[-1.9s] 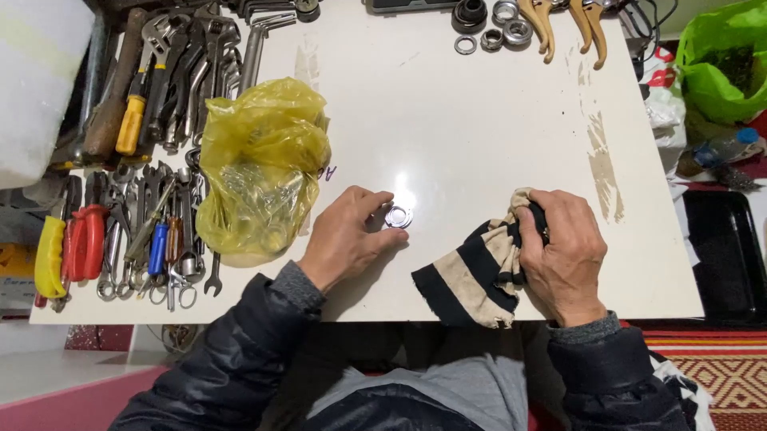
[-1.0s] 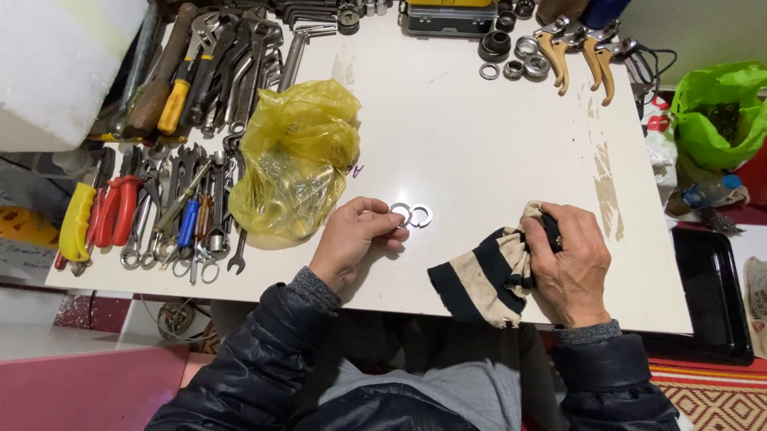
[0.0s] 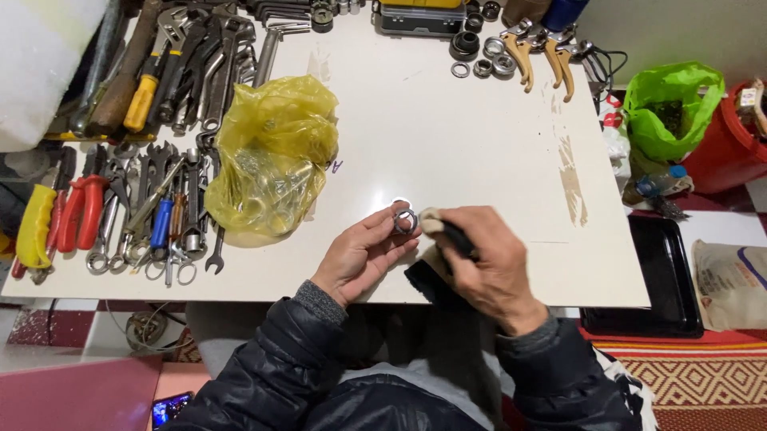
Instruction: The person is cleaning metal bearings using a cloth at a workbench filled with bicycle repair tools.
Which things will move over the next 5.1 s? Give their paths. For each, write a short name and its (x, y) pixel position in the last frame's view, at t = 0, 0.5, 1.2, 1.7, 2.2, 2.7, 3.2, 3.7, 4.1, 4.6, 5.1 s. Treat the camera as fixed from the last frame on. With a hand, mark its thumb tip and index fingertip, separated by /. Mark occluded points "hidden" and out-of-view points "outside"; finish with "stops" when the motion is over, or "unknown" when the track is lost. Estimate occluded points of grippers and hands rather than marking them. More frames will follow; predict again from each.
small silver metal ring: (405, 221) (416, 224) (425, 228) (425, 227) (426, 226) (426, 225) (422, 222) (421, 224) (424, 224) (417, 207) (417, 212)
black and beige striped cloth: (439, 255) (433, 259) (442, 254) (432, 251) (431, 250) (441, 252) (433, 253) (432, 254) (435, 257) (424, 260) (441, 257)
left hand: (391, 219)/(405, 205) (400, 222)/(417, 204) (412, 225)/(426, 209) (420, 221)/(433, 206) (418, 221)/(428, 205) (415, 219)/(427, 205) (414, 209)/(430, 205) (416, 215)/(428, 207) (420, 216)/(429, 206) (404, 205)/(421, 194) (404, 202)/(421, 194)
right hand: (430, 236)/(432, 214) (428, 244)/(424, 230) (442, 220)/(439, 202) (425, 225)/(424, 214) (427, 216)/(427, 207) (439, 205)/(436, 195) (431, 213)/(429, 200) (427, 215)/(426, 203) (432, 205)/(433, 197) (421, 227)/(418, 213) (451, 205)/(449, 191)

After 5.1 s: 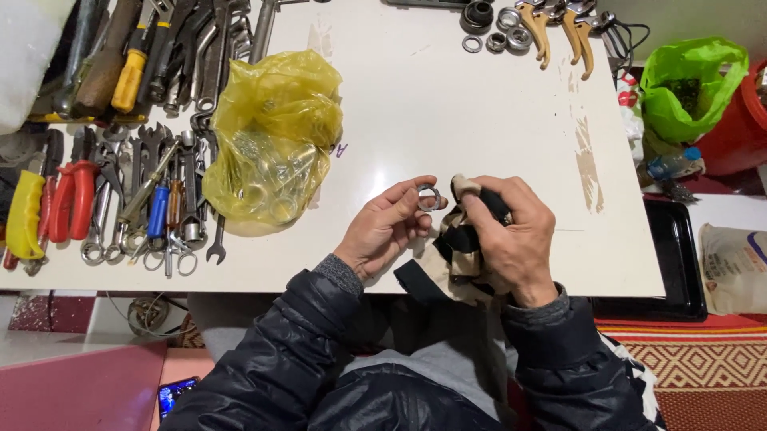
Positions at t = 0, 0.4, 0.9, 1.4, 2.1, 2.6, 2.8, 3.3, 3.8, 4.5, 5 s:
small silver metal ring: (428, 199) (430, 203) (429, 200) (430, 199) (431, 203) (437, 204) (437, 211) (437, 210) (437, 208) (442, 211) (446, 214)
black and beige striped cloth: (455, 248) (447, 251) (443, 252) (436, 255) (450, 260) (452, 260) (457, 257) (447, 261) stops
left hand: (414, 189)/(431, 179) (415, 192)/(434, 184) (414, 190)/(437, 189) (415, 189)/(433, 196) (426, 187)/(430, 206) (432, 203)/(443, 195) (426, 208)/(440, 191) (432, 212)/(443, 193) (429, 202)/(444, 199) (437, 200)/(446, 204) (437, 203)/(436, 202)
right hand: (467, 193)/(466, 178) (448, 198)/(447, 190) (440, 208)/(441, 197) (430, 220)/(426, 210) (447, 216)/(449, 204) (446, 215)/(445, 204) (465, 203)/(465, 189) (438, 218)/(439, 206) (452, 218)/(452, 208) (455, 223)/(457, 212) (453, 226)/(456, 210)

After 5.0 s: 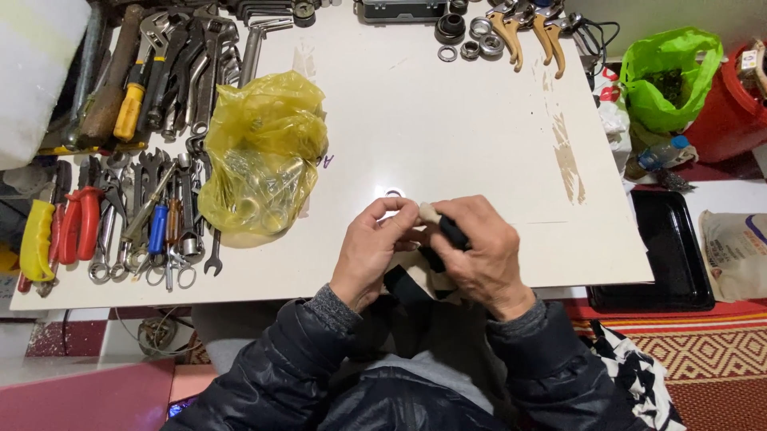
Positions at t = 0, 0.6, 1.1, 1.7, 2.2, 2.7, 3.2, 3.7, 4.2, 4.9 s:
small silver metal ring: (424, 213) (429, 216) hidden hidden (433, 208) (428, 201) (428, 199) (429, 199) (436, 208) (431, 198)
black and beige striped cloth: (429, 260) (435, 256) (439, 256) (438, 257) (448, 254) (445, 255) (444, 253) (443, 250) (448, 249) (439, 251)
left hand: (414, 204)/(416, 203) (424, 214)/(425, 210) (433, 216)/(434, 211) (432, 217)/(435, 212) (427, 206)/(435, 204) (420, 200)/(424, 195) (427, 198)/(429, 196) (427, 199)/(427, 193) (431, 204)/(428, 199) (426, 200)/(424, 198)
right hand: (429, 224)/(429, 208) (435, 219)/(437, 199) (444, 213)/(441, 195) (439, 214)/(437, 190) (446, 209)/(443, 187) (457, 202)/(455, 185) (445, 206)/(448, 197) (442, 198)/(446, 191) (448, 189)/(455, 181) (447, 202)/(456, 193)

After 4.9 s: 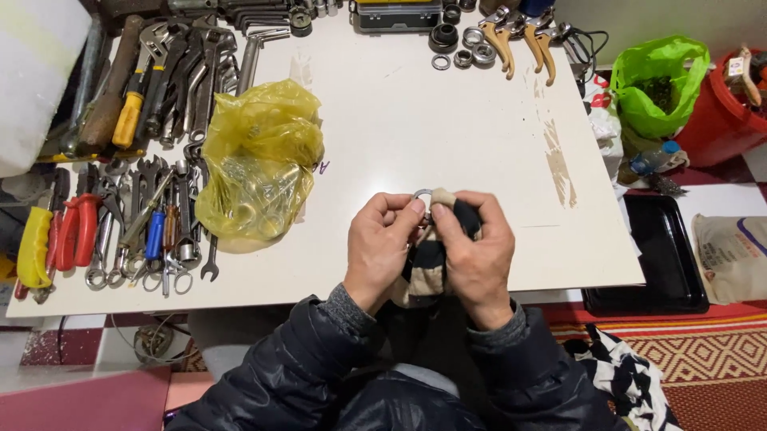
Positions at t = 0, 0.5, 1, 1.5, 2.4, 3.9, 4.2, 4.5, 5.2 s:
small silver metal ring: (424, 201) (425, 207) (420, 203) (431, 214) (426, 206) (428, 211) (428, 215) (428, 219) (416, 221)
left hand: (420, 203)/(417, 202) (423, 203)/(418, 198) (414, 200)/(412, 195) (427, 209)/(426, 200) (422, 213)/(417, 202) (435, 220)/(430, 194) (424, 208)/(427, 196) (418, 205)/(432, 205) (406, 194)/(428, 221)
right hand: (439, 204)/(448, 196) (431, 200)/(443, 192) (434, 213)/(440, 209) (438, 199)/(449, 190) (437, 206)/(448, 198) (439, 225)/(432, 210) (429, 222)/(429, 209) (441, 213)/(437, 204) (445, 213)/(434, 208)

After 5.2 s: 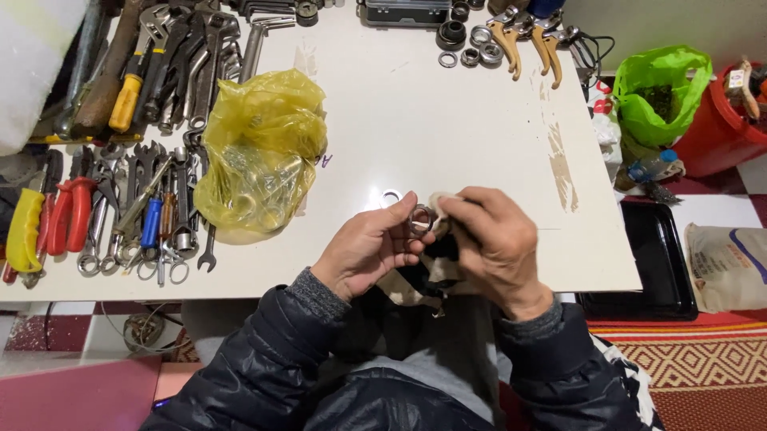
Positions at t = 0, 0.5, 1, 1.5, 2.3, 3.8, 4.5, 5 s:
black and beige striped cloth: (434, 261) (436, 262) (432, 266) (432, 263) (429, 266) (440, 273) (429, 274) (424, 275)
left hand: (412, 192)/(432, 219) (419, 195)/(433, 226) (421, 199)/(435, 223) (416, 204)/(429, 201) (428, 217)/(427, 191) (413, 205)/(420, 224) (422, 209)/(434, 211) (419, 202)/(430, 204)
right hand: (451, 212)/(441, 207) (451, 216)/(443, 208) (445, 225)/(433, 219) (448, 230)/(439, 220) (437, 233)/(428, 218) (444, 221)/(449, 210) (437, 227)/(434, 219) (434, 235)/(430, 226)

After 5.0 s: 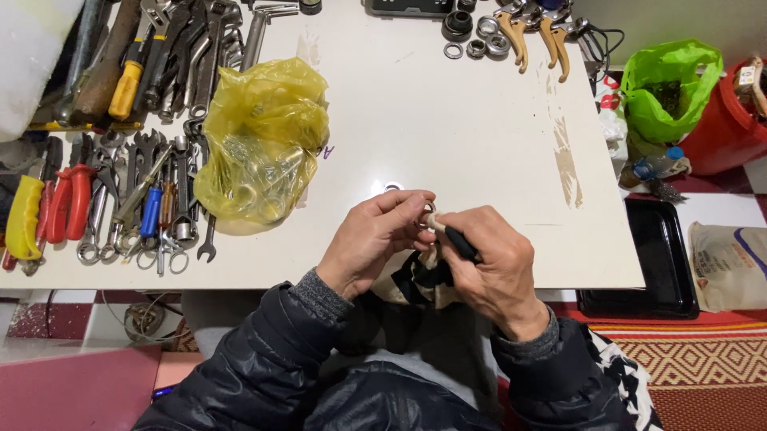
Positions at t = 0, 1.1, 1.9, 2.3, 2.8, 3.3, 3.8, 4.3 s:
left hand: (423, 195)/(434, 197) (425, 211)/(425, 188) (423, 214)/(422, 184) (419, 211)/(423, 192) (424, 214)/(423, 190) (426, 220)/(423, 196) (429, 210)/(428, 190) (412, 202)/(418, 210)
right hand: (437, 228)/(434, 219) (439, 226)/(434, 217) (439, 225)/(434, 214) (439, 226)/(437, 212) (433, 231)/(428, 221) (436, 231)/(428, 219) (440, 230)/(433, 219) (459, 222)/(458, 207)

